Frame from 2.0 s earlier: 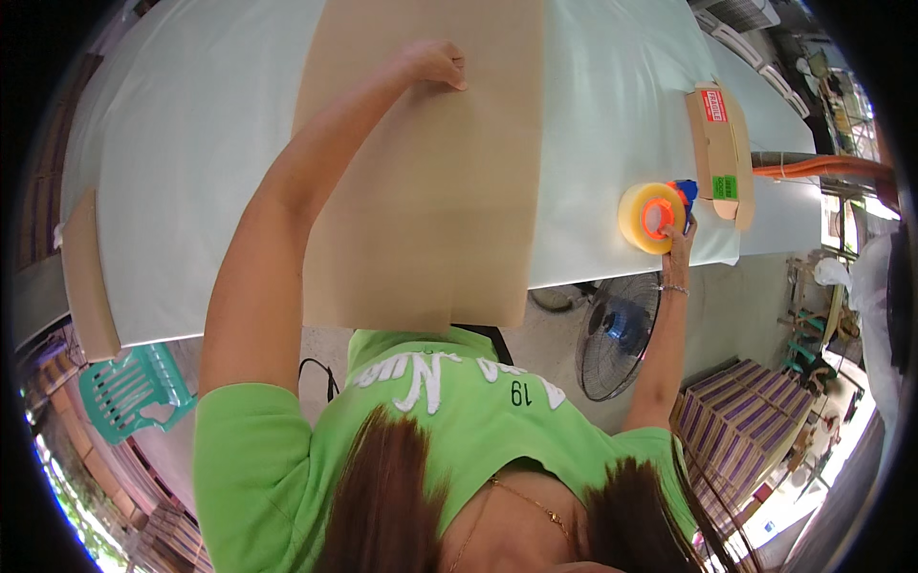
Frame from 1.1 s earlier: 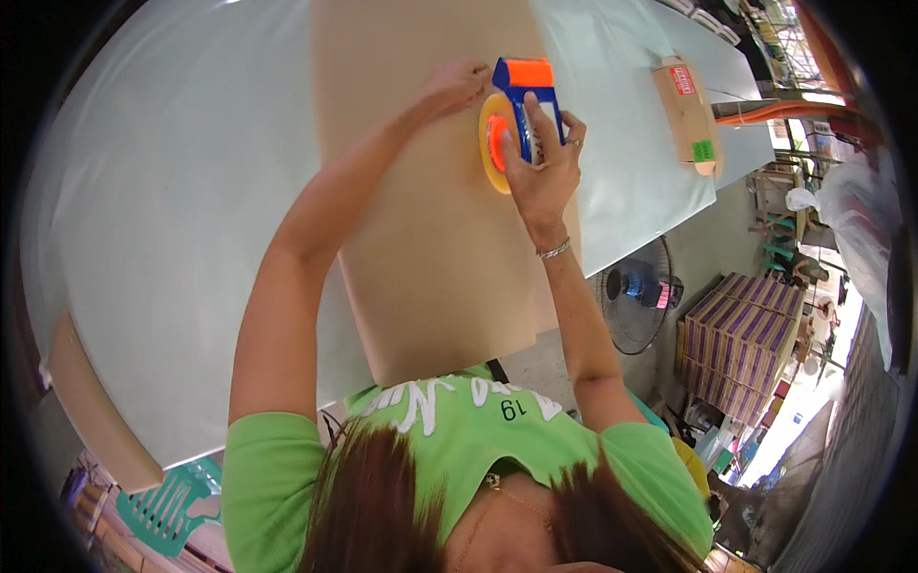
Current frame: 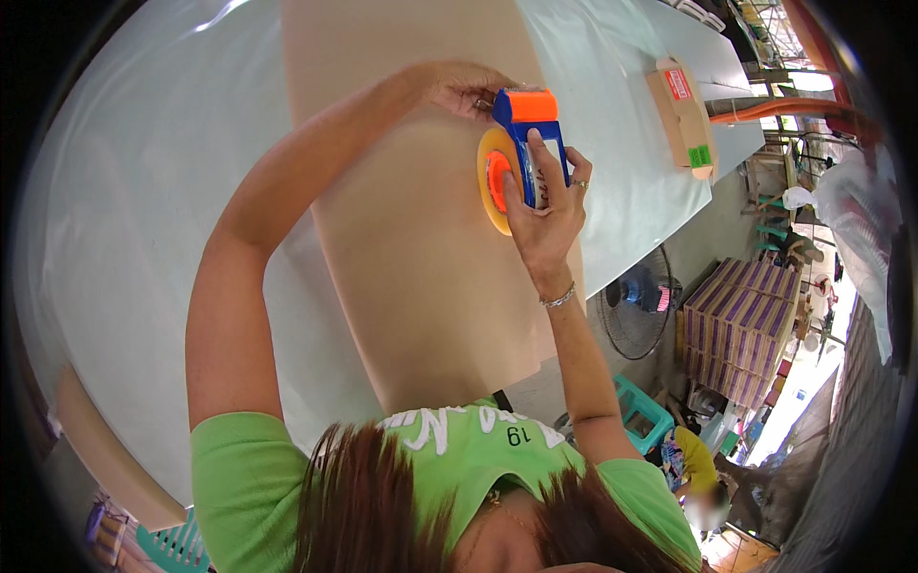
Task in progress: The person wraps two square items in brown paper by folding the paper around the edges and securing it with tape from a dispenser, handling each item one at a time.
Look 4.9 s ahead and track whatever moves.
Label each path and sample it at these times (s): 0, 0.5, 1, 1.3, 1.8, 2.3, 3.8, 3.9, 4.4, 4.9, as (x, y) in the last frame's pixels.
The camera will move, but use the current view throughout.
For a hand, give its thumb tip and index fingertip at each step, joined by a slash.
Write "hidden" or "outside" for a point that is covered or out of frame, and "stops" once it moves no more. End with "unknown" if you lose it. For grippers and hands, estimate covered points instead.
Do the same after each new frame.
blue and orange tape dispenser with tape roll: (519, 160) (510, 138) (500, 86) (499, 84) (507, 81) (552, 349) (629, 178) stops
square item wrapped in brown paper: (427, 172) (427, 172) (427, 172) (427, 172) (427, 172) (427, 172) (427, 172) (427, 172) (436, 252) (433, 242)
left hand: (520, 80)/(519, 97) (520, 64)/(505, 69) (495, 21)/(481, 15) (490, 23)/(479, 17) (484, 35)/(478, 33) (489, 49)/(486, 44) (321, 373)/(336, 334) (333, 376)/(349, 336) (347, 370)/(380, 329) (363, 332)/(335, 318)
right hand: (509, 174)/(532, 134) (499, 133)/(525, 105) (489, 53)/(491, 45) (487, 52)/(488, 48) (491, 66)/(493, 54) (540, 331)/(546, 308) (621, 190)/(623, 172) (594, 235)/(580, 219) (563, 286)/(541, 272) (540, 271)/(575, 242)

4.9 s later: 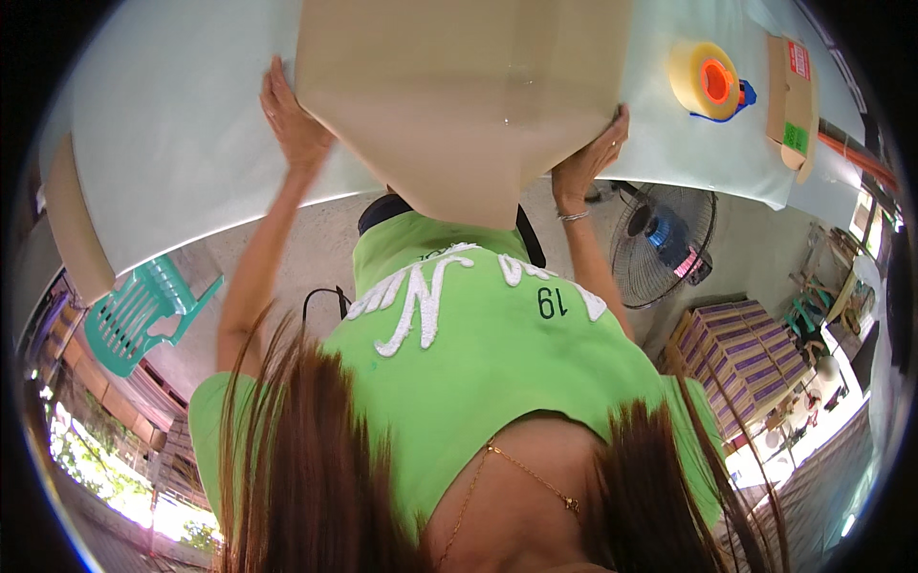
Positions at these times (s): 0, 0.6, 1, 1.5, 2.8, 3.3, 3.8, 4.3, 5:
square item wrapped in brown paper: (466, 50) (470, 41) (482, 41) (471, 32) (484, 22) (487, 18) (483, 22) (491, 21) (491, 23)
left hand: (336, 88)/(309, 56) (358, 170)/(374, 118) (419, 211)/(415, 168) (316, 82)/(335, 95) (461, 113)/(483, 48) (442, 99)/(457, 45) (362, 92)/(344, 33) (360, 114)/(338, 66) (406, 113)/(417, 100)
right hand: (569, 118)/(624, 109) (560, 183)/(547, 142) (510, 195)/(509, 161) (585, 134)/(572, 137) (531, 121)/(541, 61) (482, 98)/(496, 27) (490, 105)/(498, 30) (500, 99)/(508, 30) (523, 105)/(525, 43)

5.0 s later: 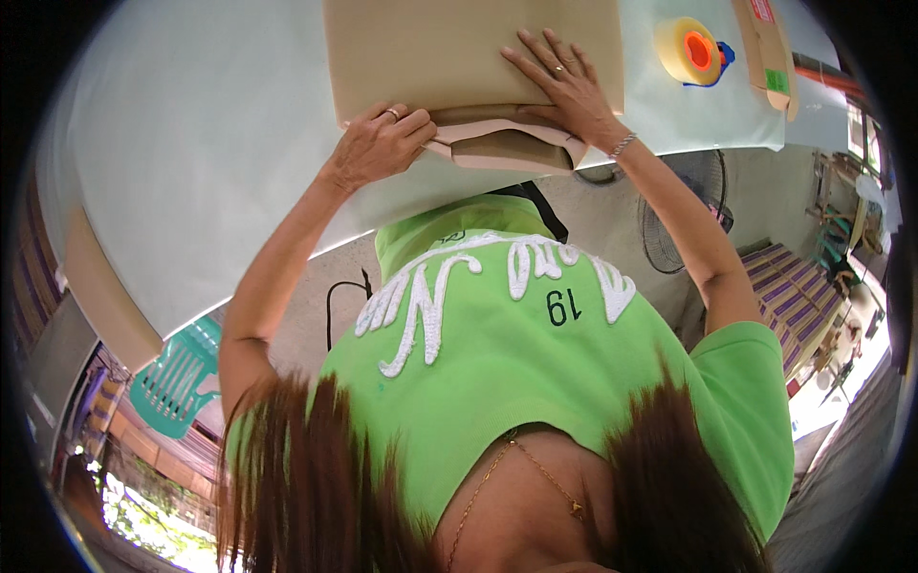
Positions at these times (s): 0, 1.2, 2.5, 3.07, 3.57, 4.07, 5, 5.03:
blue and orange tape dispenser with tape roll: (694, 52) (694, 52) (694, 52) (678, 38) outside (329, 67) (659, 69) (659, 69)
square item wrapped in brown paper: (473, 39) (494, 30) (475, 22) (466, 26) outside outside outside outside
left hand: (419, 143)/(426, 128) (474, 69)/(463, 57) (469, 132)/(456, 69) (457, 106)/(412, 61) (433, 64)/(380, 61) (420, 74)/(367, 91) (423, 71)/(372, 85) (423, 71)/(371, 85)
right hand: (523, 111)/(512, 53) (619, 108)/(637, 71) (538, 49)/(548, 39) (689, 47)/(697, 58) outside (311, 79)/(269, 66) (651, 68)/(624, 46) (655, 70)/(629, 48)

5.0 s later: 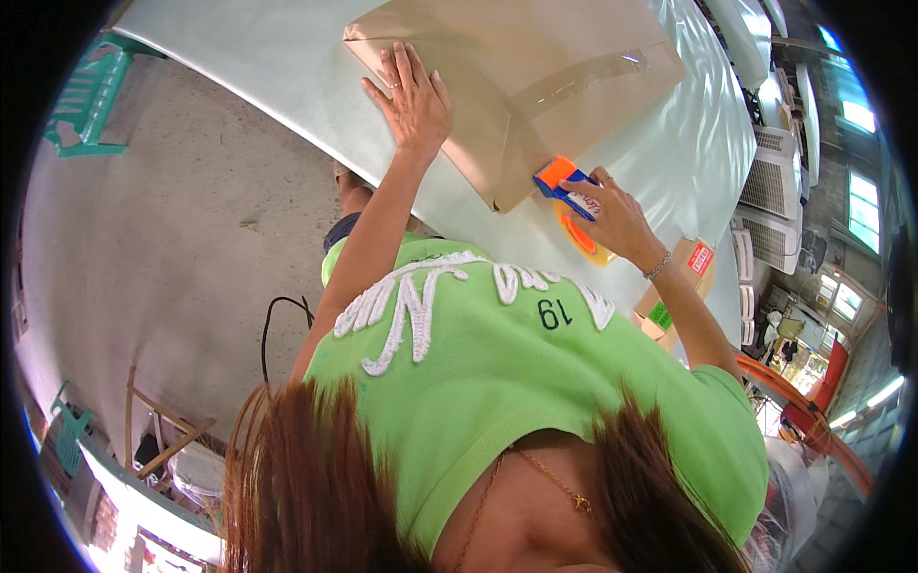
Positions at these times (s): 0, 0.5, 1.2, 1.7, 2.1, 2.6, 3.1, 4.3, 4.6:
blue and orange tape dispenser with tape roll: (578, 209) (578, 214) (598, 238) (609, 238) (617, 258) stops
square item wrapped in brown paper: (519, 74) (517, 70) (525, 68) (499, 54) (539, 66) outside (413, 21) (389, 47) (393, 40)
left hand: (438, 74)/(407, 46) (542, 170)/(555, 141) (550, 196)/(567, 165) (350, 21)/outside (459, 16)/outside outside outside (265, 55)/(300, 26) (274, 47)/(287, 5)
right hand: (573, 215)/(569, 189) (577, 227)/(575, 195) (594, 213)/(580, 198) (625, 239)/(641, 240) (588, 151)/(603, 160) (483, 46)/(500, 29) (530, 49)/(554, 61) (469, 147)/(466, 102) (453, 123)/(495, 98)

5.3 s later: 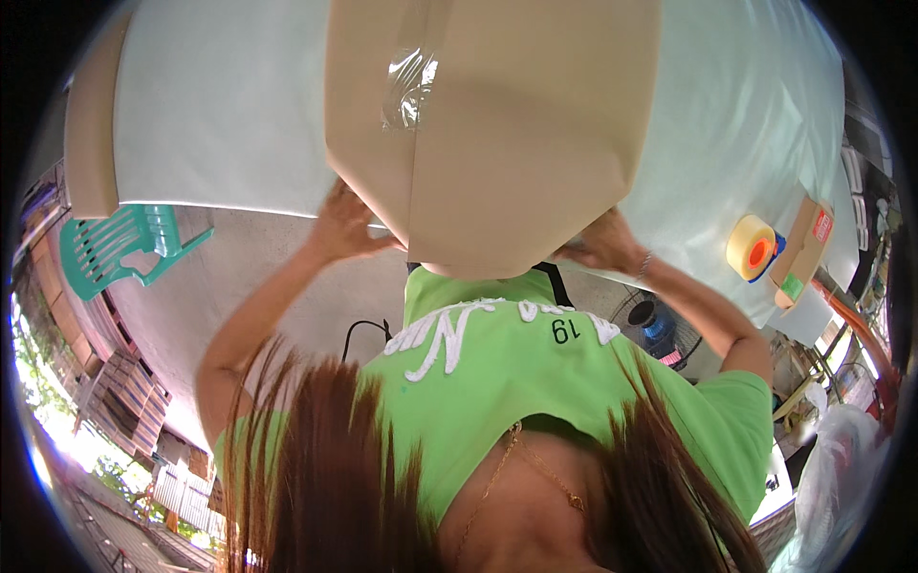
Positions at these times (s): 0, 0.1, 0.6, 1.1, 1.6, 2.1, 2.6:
square item wrapped in brown paper: (488, 79) (490, 81) (490, 72) (500, 78) (502, 79) (497, 60) (486, 64)
left hand: (401, 235)/(401, 187) (439, 251)/(430, 206) (332, 158)/(345, 165) (328, 91)/(325, 91) (504, 137)/(538, 93) (478, 177)/(515, 134) (382, 162)/(378, 107)
right hand: (556, 245)/(557, 204) (517, 257)/(515, 222) (622, 185)/(592, 191) (675, 143)/(661, 141) (545, 140)/(555, 85) (540, 185)/(549, 127) (513, 174)/(513, 111)

